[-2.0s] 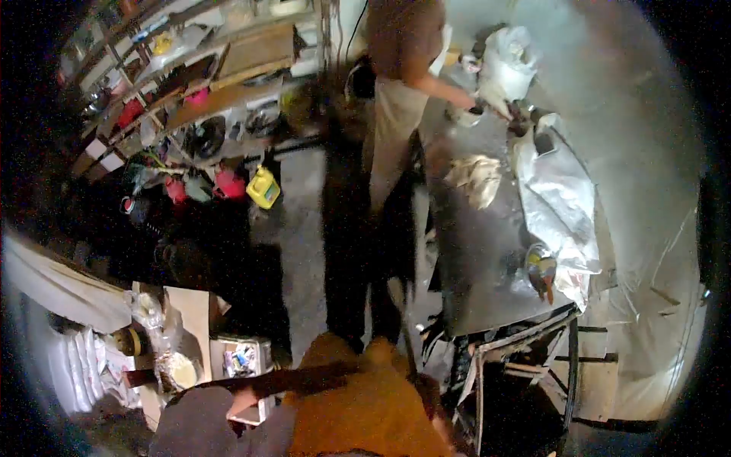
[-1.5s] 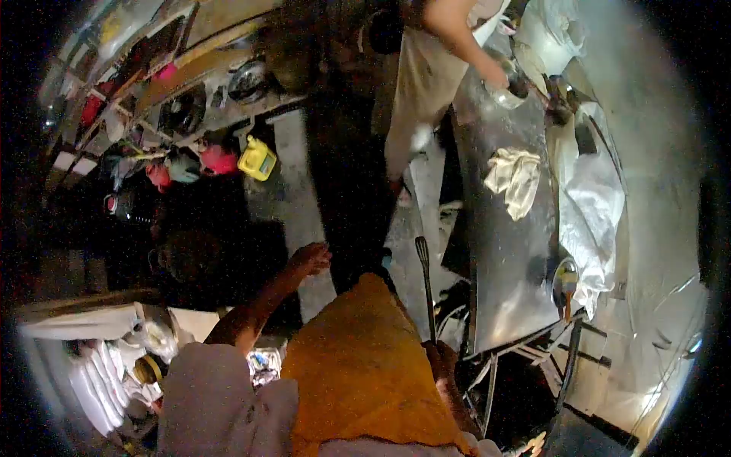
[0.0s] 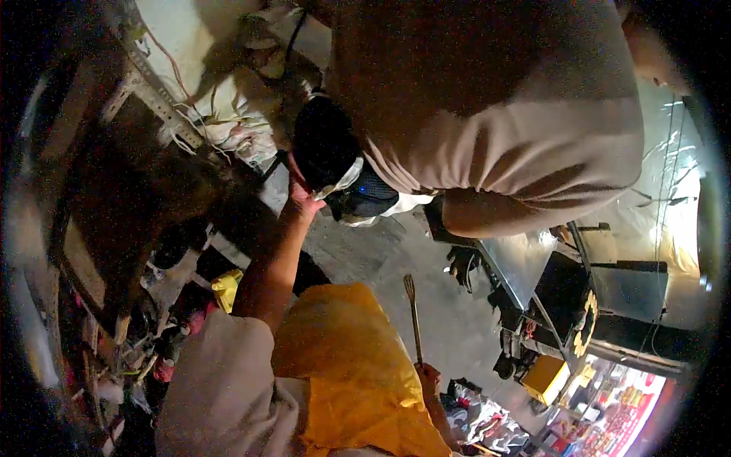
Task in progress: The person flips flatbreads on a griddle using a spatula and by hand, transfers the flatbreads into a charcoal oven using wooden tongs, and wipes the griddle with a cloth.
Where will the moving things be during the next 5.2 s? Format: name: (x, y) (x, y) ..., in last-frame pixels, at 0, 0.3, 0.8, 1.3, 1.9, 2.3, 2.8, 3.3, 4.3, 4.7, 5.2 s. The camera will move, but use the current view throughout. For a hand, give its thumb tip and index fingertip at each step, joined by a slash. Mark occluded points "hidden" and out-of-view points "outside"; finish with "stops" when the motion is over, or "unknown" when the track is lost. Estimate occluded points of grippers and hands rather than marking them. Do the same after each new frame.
long metal slotted spatula: (415, 322) (417, 334) (409, 315) (403, 312) (399, 314) (401, 310) (408, 329) (437, 341) (433, 365) (446, 386) (464, 400)
left hand: (294, 149)/(323, 135) (295, 128)/(322, 117) (280, 115)/(306, 107) (279, 105)/(304, 99) (278, 99)/(302, 94) (288, 103)/(311, 100) (302, 122)/(329, 118) (313, 172)/(335, 160) (313, 221)/(326, 228) (382, 326)/(373, 323) (475, 336)/(470, 332)
right hand: (417, 366)/(414, 368) (417, 372)/(414, 375) (410, 367)/(408, 372) (408, 366)/(406, 370) (407, 367)/(405, 372) (410, 366)/(408, 370) (414, 372)/(412, 376) (446, 372)/(445, 375) (426, 395)/(423, 397) (436, 404)/(433, 406) (445, 411)/(441, 411)

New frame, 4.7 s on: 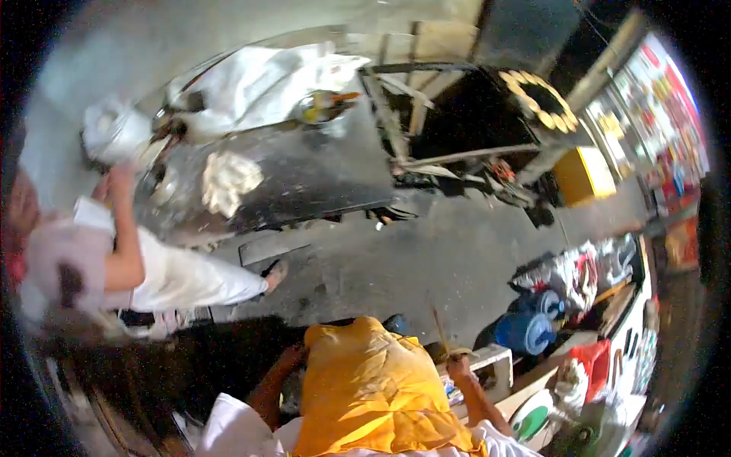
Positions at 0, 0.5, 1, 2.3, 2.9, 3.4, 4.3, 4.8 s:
long metal slotted spatula: (441, 331) (494, 314) (529, 293) (583, 167) (561, 133) (567, 120) (566, 134) (576, 170)
left hand: (307, 347)/(306, 349) (393, 271)/(389, 273) (441, 210)/(438, 209) (556, 122)/(554, 122) (537, 107)/(534, 104) (522, 89)/(520, 81) (516, 85)/(511, 77) (574, 131)/(576, 132)
right hand: (450, 356)/(447, 360) (481, 346)/(477, 349) (521, 307)/(513, 317) (591, 184)/(588, 183) (576, 149)/(573, 149) (577, 135)/(576, 133) (578, 146)/(575, 149) (585, 185)/(580, 191)

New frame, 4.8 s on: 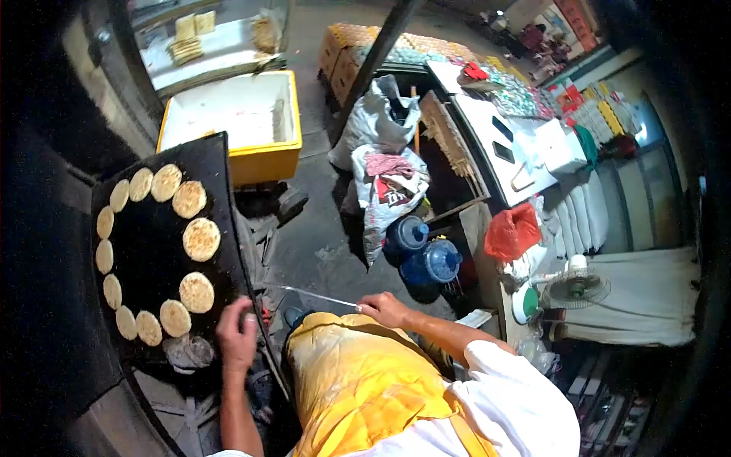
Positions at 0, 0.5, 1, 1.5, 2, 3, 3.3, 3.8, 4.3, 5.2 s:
long metal slotted spatula: (314, 296) (423, 297) (444, 304) (427, 326) (435, 321) (427, 336) (424, 328) (418, 303) (434, 285) (433, 316)
left hand: (249, 316)/(246, 303) (321, 368)/(321, 367) (335, 359)/(334, 357) (326, 368)/(322, 363) (328, 387)/(327, 383) (386, 436)/(384, 434) (387, 442)/(383, 438) (396, 415)/(392, 414) (388, 397)/(381, 393) (374, 424)/(368, 420)
right hand: (360, 308)/(360, 305) (444, 304)/(446, 305) (461, 312)/(463, 313) (449, 337)/(449, 337) (456, 329)/(455, 328) (452, 335)/(455, 332) (450, 323)/(454, 320) (447, 299)/(450, 296) (449, 284)/(453, 282) (445, 316)/(451, 313)

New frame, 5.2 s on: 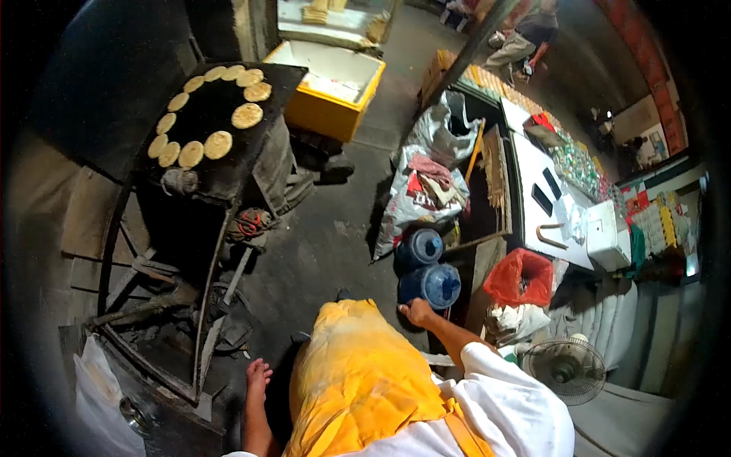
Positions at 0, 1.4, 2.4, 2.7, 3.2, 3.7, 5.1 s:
long metal slotted spatula: (391, 302) (376, 269) (371, 193) outside outside (259, 79) (171, 131)
left hand: (262, 363)/(262, 358) (264, 338)/(265, 336) (293, 220)/(291, 217) (266, 230)/(267, 226) (266, 208)/(267, 208) (196, 172)/(201, 172) (143, 153)/(147, 156)
right hand: (402, 309)/(411, 312) (399, 280)/(407, 284) (392, 211)/(394, 221) (367, 26)/(353, 34) (370, 3)/(358, 7) (296, 94)/(288, 106) (187, 128)/(189, 133)

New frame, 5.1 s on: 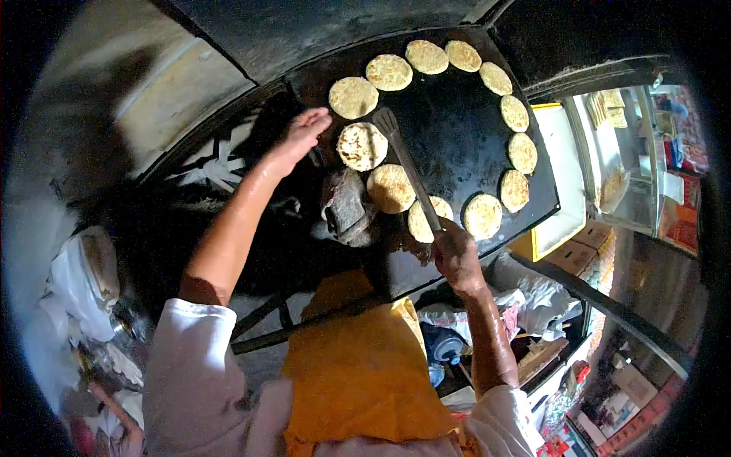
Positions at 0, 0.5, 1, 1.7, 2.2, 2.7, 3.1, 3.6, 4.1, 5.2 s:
long metal slotted spatula: (409, 171) (381, 135) (423, 121) (455, 100) (479, 114) (491, 97) (524, 122) (540, 113) (552, 169) (553, 213)
round flatbread: (463, 55) (463, 55) (463, 55) (463, 55) (463, 55) (476, 47) (464, 53) stops
left hand: (328, 118)/(328, 112) (348, 63)/(359, 78) (393, 51)/(379, 49) (438, 43)/(423, 30) (454, 45)/(444, 34) (490, 37)/(472, 28) (469, 40)/(461, 23) (522, 63)/(507, 62) (525, 84)/(515, 80) (542, 154)/(520, 134)
right hand: (439, 233)/(431, 223) (421, 202)/(416, 203) (444, 183)/(437, 179) (467, 154)/(461, 148) (483, 161)/(479, 156) (492, 143)/(487, 136) (529, 167)/(525, 160) (548, 163)/(544, 160) (555, 214)/(550, 205) (553, 258)/(548, 248)

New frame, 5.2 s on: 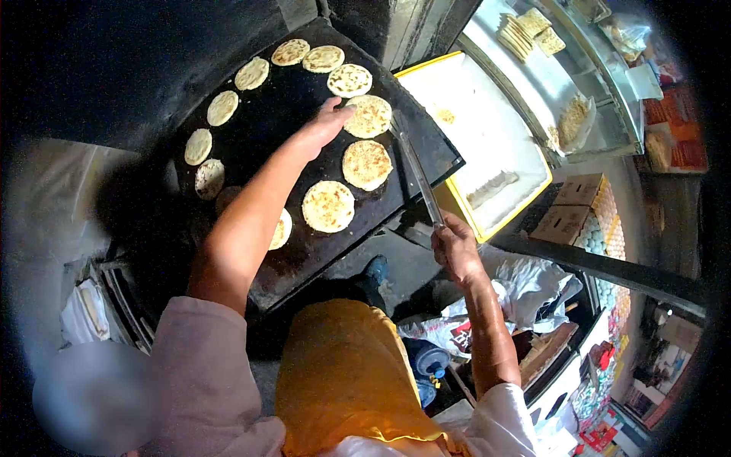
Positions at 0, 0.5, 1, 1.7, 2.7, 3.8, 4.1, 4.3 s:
long metal slotted spatula: (416, 169) (429, 201) (403, 225) (378, 269) (311, 266) (401, 290) (398, 258) (402, 254)
round flatbread: (328, 206) (328, 206) (328, 206) (328, 202) (334, 230) (342, 224) (326, 195) (326, 195)
left hand: (356, 105)/(341, 101) (349, 125)/(337, 122) (366, 149)/(361, 147) (317, 203)/(307, 186) (241, 242)/(257, 238) (274, 274)/(265, 242) (272, 264)/(263, 231) (272, 255)/(260, 222)
right hand: (440, 229)/(431, 218) (455, 264)/(449, 250) (433, 295)/(426, 278) (408, 327)/(399, 315) (363, 325)/(354, 312) (440, 347)/(434, 339) (424, 328)/(421, 312) (424, 324)/(425, 305)

